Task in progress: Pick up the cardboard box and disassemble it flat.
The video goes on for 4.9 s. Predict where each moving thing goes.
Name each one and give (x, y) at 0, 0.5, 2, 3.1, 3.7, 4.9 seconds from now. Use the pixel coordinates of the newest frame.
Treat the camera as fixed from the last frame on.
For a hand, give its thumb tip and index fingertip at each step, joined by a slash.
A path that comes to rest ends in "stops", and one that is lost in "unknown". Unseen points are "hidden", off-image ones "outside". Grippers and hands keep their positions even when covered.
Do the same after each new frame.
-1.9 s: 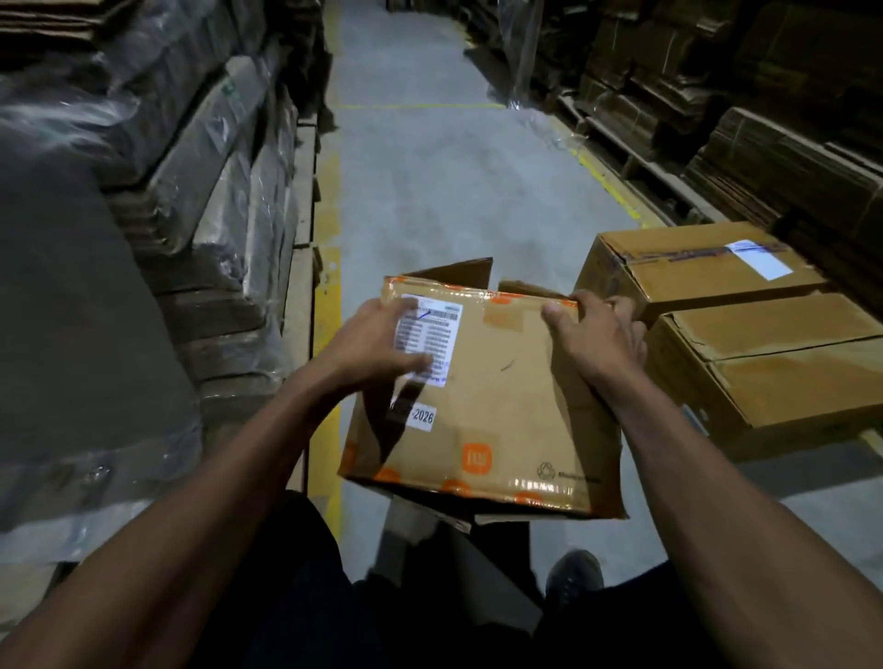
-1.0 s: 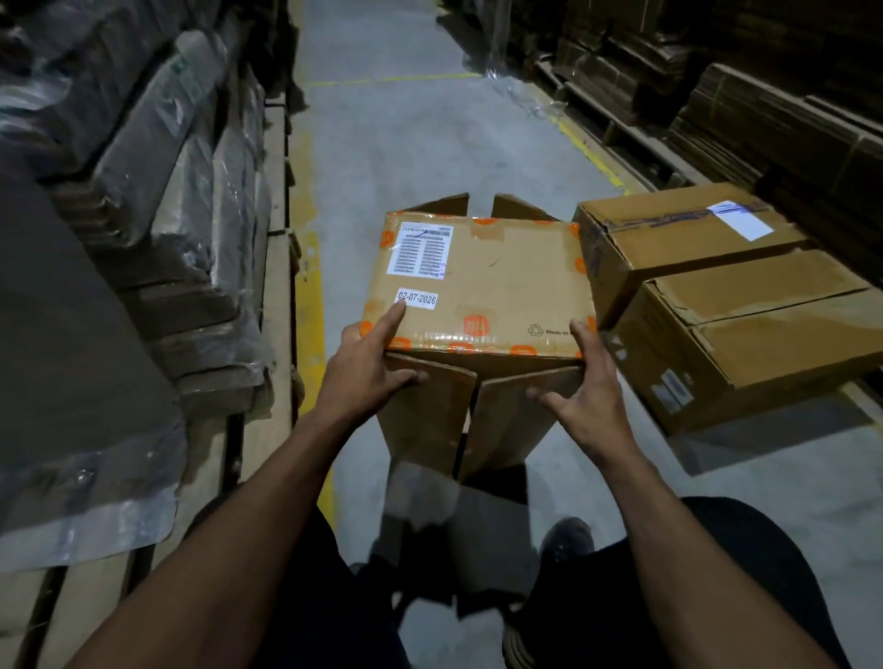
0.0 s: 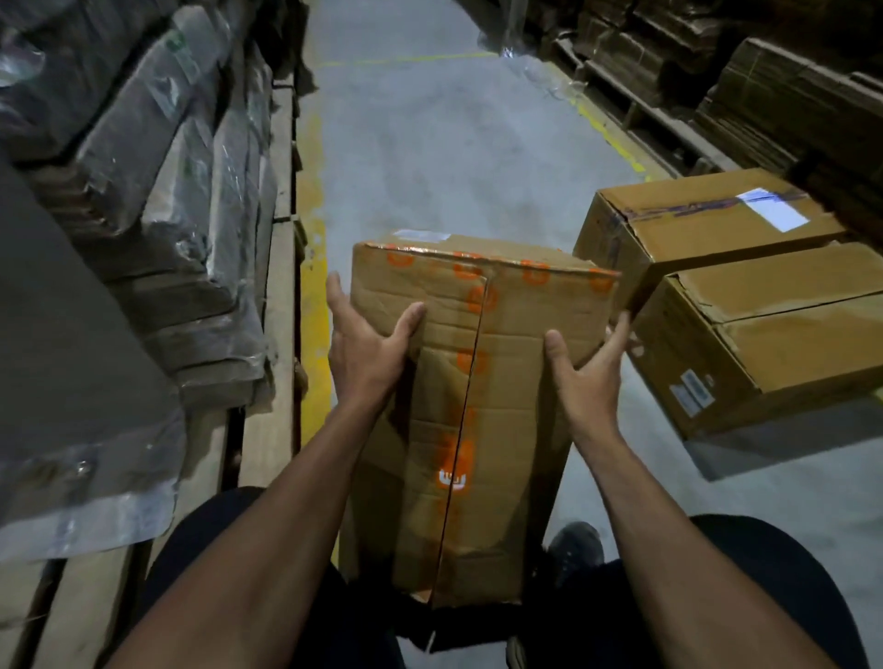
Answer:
cardboard box with orange logo tape: (466, 414) (461, 381) (449, 412) (419, 415) (440, 389) (445, 381)
left hand: (421, 304)/(343, 274) (384, 392)/(363, 409) (477, 455)/(462, 433) (377, 420)/(361, 401) (368, 402)/(366, 390) (378, 402)/(351, 388)
right hand: (546, 327)/(611, 309) (516, 409)/(539, 417) (495, 438)/(547, 422) (498, 435)/(546, 418) (494, 406)/(541, 392) (511, 389)/(531, 388)

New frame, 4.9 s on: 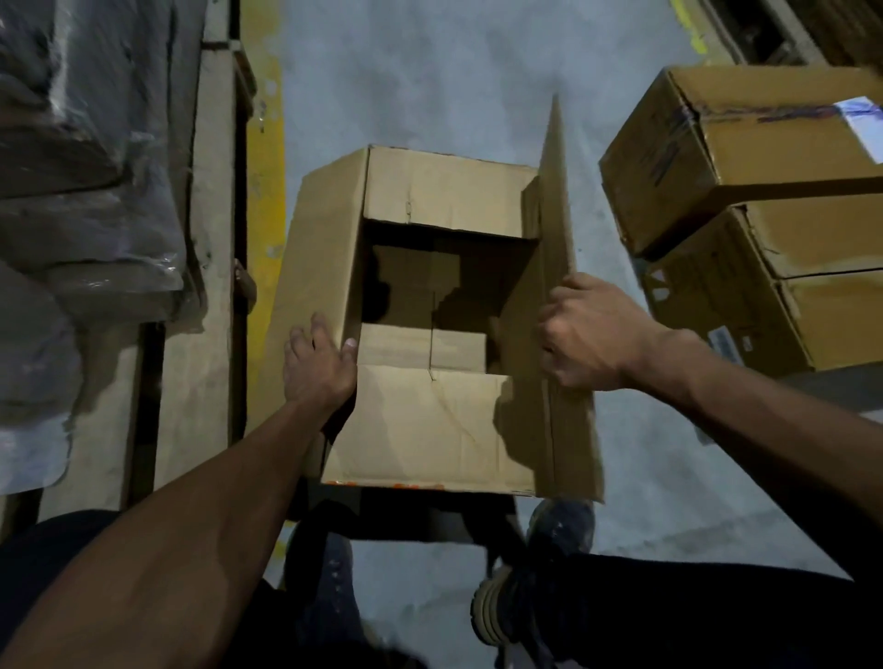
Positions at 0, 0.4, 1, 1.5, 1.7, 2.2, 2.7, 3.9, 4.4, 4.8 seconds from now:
cardboard box with orange logo tape: (441, 324) (455, 323) (439, 317) (451, 321) (447, 323) (441, 267) (430, 283) (420, 379) (426, 361) (425, 314)
left hand: (346, 337)/(310, 312) (351, 339)/(315, 310) (419, 350)/(413, 320) (458, 406)/(438, 394) (454, 417)/(437, 403) (479, 350)/(434, 395) (444, 444)/(420, 415) (446, 337)/(425, 347) (441, 230)/(439, 228) (463, 141)/(452, 142)
right hand: (537, 353)/(567, 357) (564, 358)/(578, 348) (536, 346)/(550, 357) (566, 410)/(556, 419) (558, 423)/(545, 434) (521, 360)/(542, 371) (518, 364)/(538, 371) (524, 354)/(564, 326) (516, 316)/(538, 290) (510, 313)/(534, 289)

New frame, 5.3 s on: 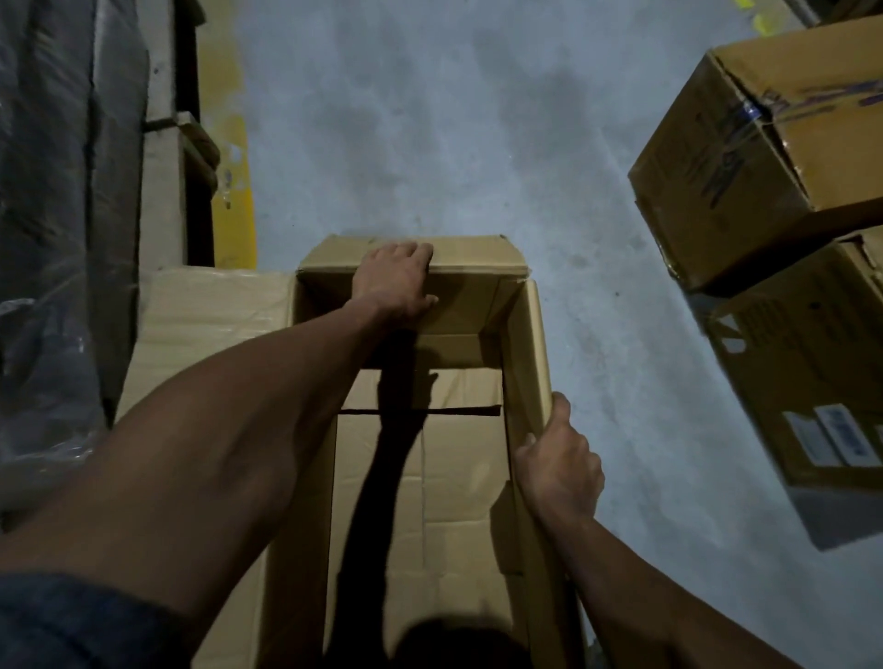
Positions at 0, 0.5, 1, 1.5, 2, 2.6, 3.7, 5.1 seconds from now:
cardboard box with orange logo tape: (417, 455) (414, 461) (441, 490) (445, 489) (446, 514) (470, 651) (445, 533) (525, 584)
left hand: (438, 295)/(426, 253) (421, 299)/(415, 241) (340, 455)/(281, 390) (332, 506)/(295, 460) (306, 543)/(299, 496) outside/(198, 600) outside/(502, 607) (269, 571)/(172, 492)
right hand: (532, 434)/(562, 392) (529, 434)/(562, 392) (564, 426)/(600, 410) (573, 538)/(597, 518) (596, 539)/(607, 521) outside (759, 646)/(751, 593) (831, 649)/(815, 582)

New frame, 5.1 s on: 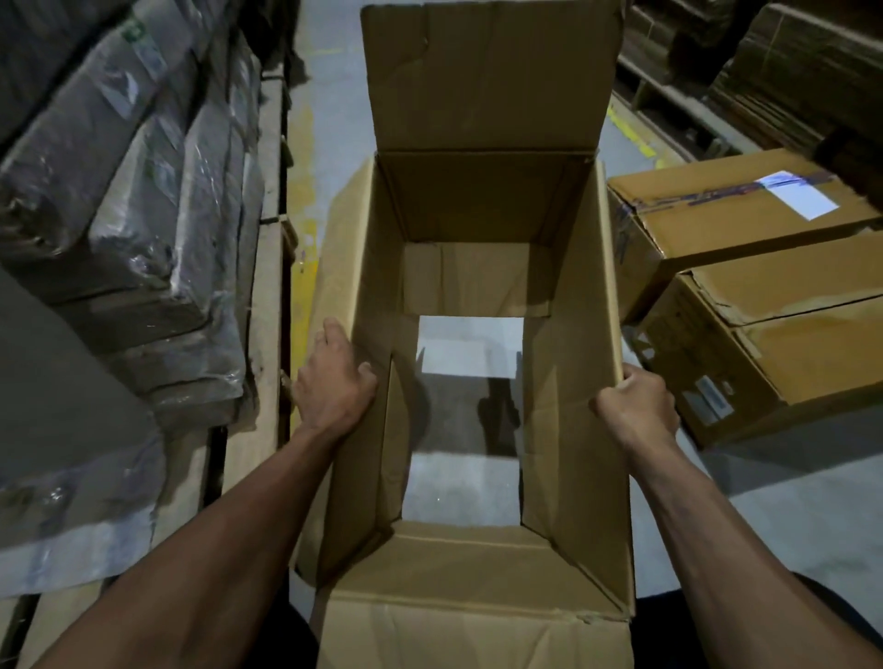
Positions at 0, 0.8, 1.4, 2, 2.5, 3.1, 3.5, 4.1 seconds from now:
cardboard box with orange logo tape: (476, 366) (559, 388) (573, 408) (547, 377) (499, 260) (512, 281) (498, 335) (481, 346)
left hand: (369, 362)/(334, 326) (440, 462)/(440, 402) (523, 486)/(496, 407) (500, 414)/(485, 416) (463, 257)/(448, 273) (413, 228)/(436, 248) (418, 358)/(430, 371) (446, 525)/(469, 508)
right hand: (603, 386)/(603, 370) (646, 367)/(648, 361) (627, 360)/(618, 348) (552, 332)/(605, 301) (568, 401)/(587, 429) (588, 353)/(595, 341) (570, 370)/(583, 355) (566, 367)/(581, 353)

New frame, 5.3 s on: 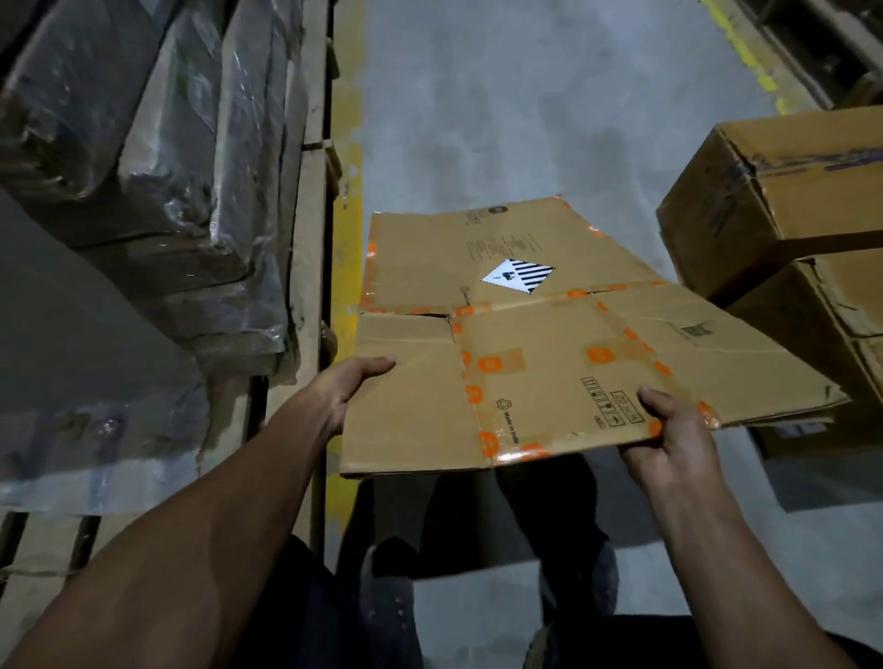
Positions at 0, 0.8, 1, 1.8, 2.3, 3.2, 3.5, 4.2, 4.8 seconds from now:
left hand: (397, 367)/(400, 379) outside unknown

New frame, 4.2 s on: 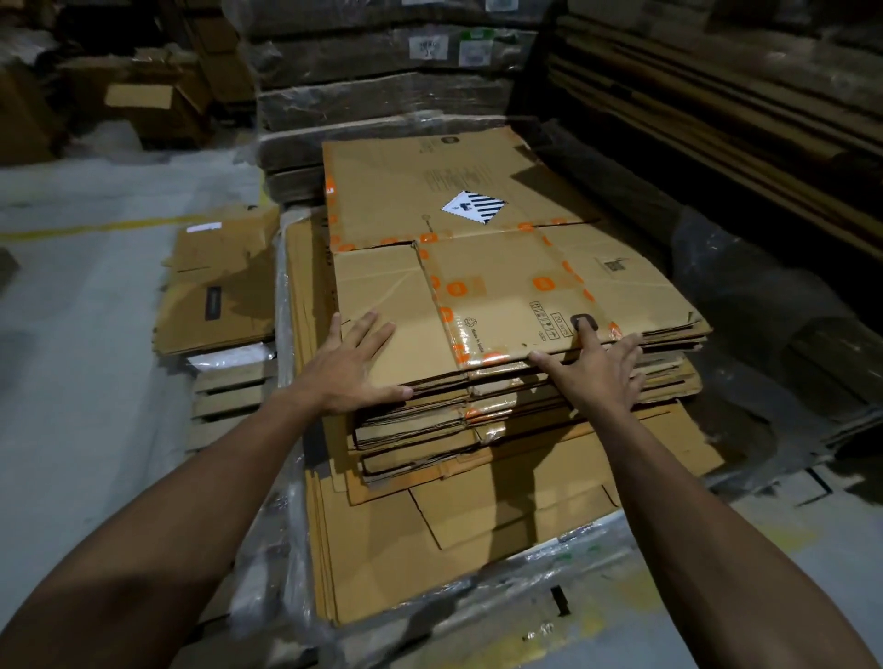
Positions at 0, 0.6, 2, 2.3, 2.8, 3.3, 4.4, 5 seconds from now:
cardboard box with orange logo tape: (490, 251) (458, 253) hidden hidden hidden hidden hidden hidden
left hand: (411, 392)/(388, 320) (500, 435)/(507, 383) unknown
right hand: (530, 351)/(580, 320) (577, 433)/(615, 423) unknown

